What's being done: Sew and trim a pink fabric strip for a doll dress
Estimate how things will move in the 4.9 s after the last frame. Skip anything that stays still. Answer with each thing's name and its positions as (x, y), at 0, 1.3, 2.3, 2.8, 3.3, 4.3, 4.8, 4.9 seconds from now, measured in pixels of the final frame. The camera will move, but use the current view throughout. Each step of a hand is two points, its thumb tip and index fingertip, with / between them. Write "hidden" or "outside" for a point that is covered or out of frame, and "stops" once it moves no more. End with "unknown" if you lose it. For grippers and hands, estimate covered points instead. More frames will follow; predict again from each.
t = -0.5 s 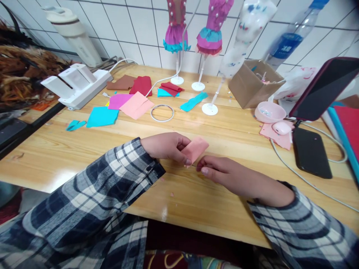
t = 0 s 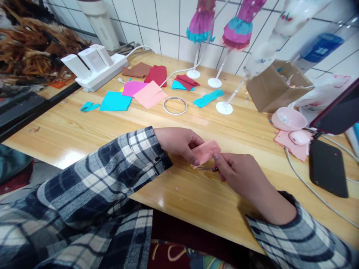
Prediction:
folded pink fabric strip: (205, 152) (206, 149) (206, 149) (204, 116) (206, 121) (206, 119) (210, 126) (211, 126)
small dark thread snips: (210, 169) (210, 169) (210, 169) (233, 137) (226, 142) (227, 140) (240, 141) (239, 141)
left hand: (199, 166)/(203, 162) (201, 164)/(206, 161) (203, 164)/(206, 160) (216, 132)/(208, 129) (218, 137)/(208, 134) (216, 135)/(208, 132) (221, 142)/(212, 140) (221, 143)/(212, 141)
right hand: (213, 156)/(221, 175) (213, 154)/(223, 172) (216, 151)/(222, 170) (226, 142)/(222, 152) (221, 142)/(217, 156) (221, 141)/(222, 157) (216, 146)/(212, 144) (215, 147)/(212, 146)

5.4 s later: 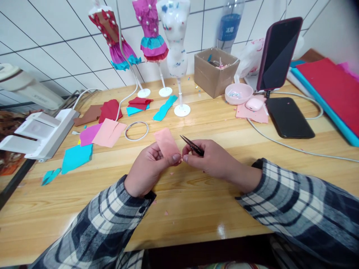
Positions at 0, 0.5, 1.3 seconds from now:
folded pink fabric strip: (168, 144) (166, 143) (126, 126)
small dark thread snips: (192, 146) (198, 137) (214, 123)
left hand: (183, 156)/(177, 156) (180, 155)/(175, 153) (139, 132)/(139, 133)
right hand: (183, 159)/(183, 161) (194, 141)/(192, 143) (208, 129)/(208, 131)

